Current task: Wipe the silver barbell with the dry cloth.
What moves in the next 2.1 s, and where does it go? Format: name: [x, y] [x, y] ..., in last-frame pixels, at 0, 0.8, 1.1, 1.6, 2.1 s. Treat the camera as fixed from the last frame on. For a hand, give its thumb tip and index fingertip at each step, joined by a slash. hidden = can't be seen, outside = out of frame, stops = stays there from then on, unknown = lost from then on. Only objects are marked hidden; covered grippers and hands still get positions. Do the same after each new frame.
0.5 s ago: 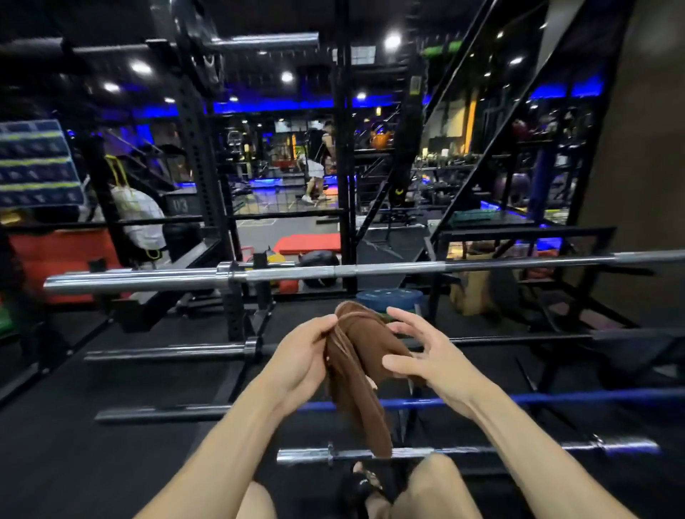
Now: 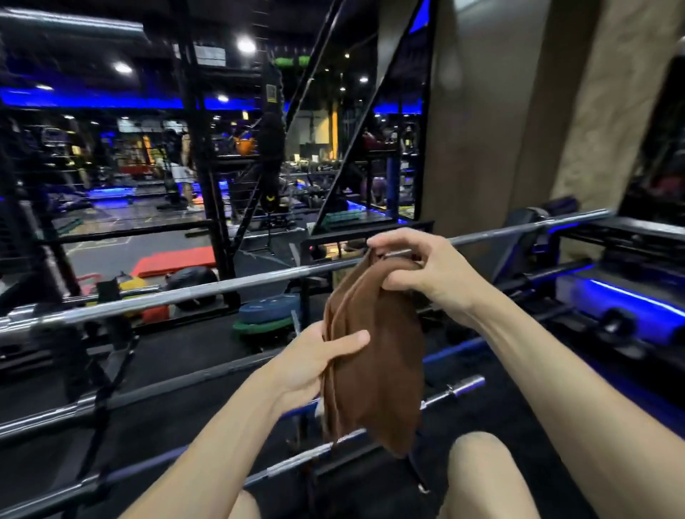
brown cloth: [375, 353] [496, 378] [525, 405] [561, 402] [586, 453]
left hand: [368, 336]/[370, 323] [467, 361]/[466, 366] [515, 401]/[521, 383] [552, 388]/[551, 390] [564, 428]/[556, 424]
right hand: [383, 285]/[371, 246] [518, 364]/[514, 356] [536, 407]/[534, 384] [575, 396]/[575, 403] [598, 444]/[604, 450]

